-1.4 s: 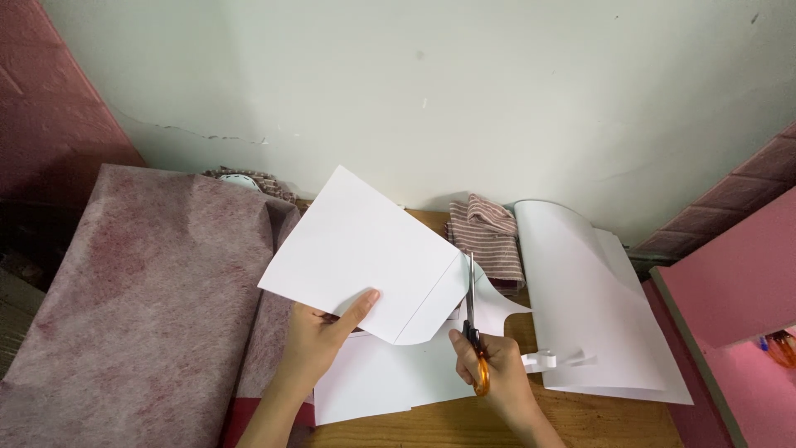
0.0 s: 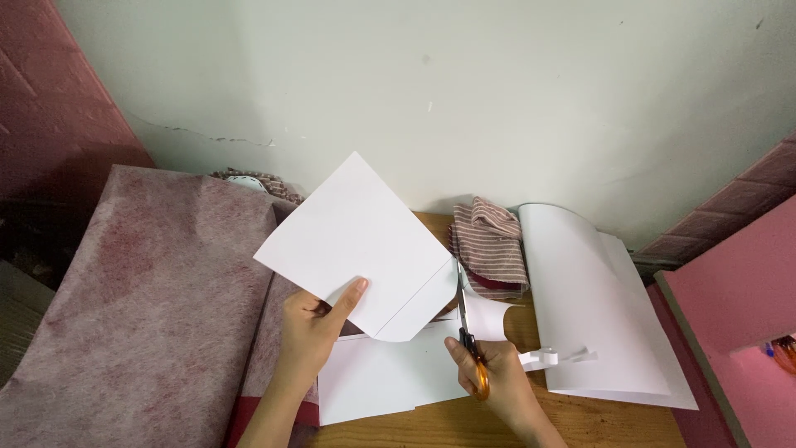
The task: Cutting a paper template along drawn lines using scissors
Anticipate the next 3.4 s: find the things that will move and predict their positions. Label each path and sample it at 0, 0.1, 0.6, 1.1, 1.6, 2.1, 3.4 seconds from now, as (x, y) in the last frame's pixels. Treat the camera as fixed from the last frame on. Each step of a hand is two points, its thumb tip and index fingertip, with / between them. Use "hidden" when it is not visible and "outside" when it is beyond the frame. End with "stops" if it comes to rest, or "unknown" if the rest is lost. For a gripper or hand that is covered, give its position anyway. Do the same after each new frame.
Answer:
white paper template with drawn line: (357, 246) (356, 246) (354, 242) (364, 252) (359, 248) (357, 247) (468, 249)
orange-handled scissors: (466, 333) (467, 333) (465, 336) (466, 335) (463, 336) (462, 335) (627, 243)
curved white paper offcut: (485, 317) (485, 317) (483, 314) (483, 316) (481, 315) (483, 294) (490, 349)
left hand: (363, 288)/(335, 322) (361, 287)/(328, 325) (355, 282)/(332, 320) (361, 283)/(328, 322) (353, 281)/(357, 290) (352, 279)/(334, 315) (333, 273)/(337, 265)
right hand: (448, 343)/(479, 387) (446, 343)/(479, 387) (444, 345)/(479, 386) (444, 343)/(480, 390) (443, 345)/(479, 389) (443, 347)/(483, 390) (567, 249)/(578, 255)

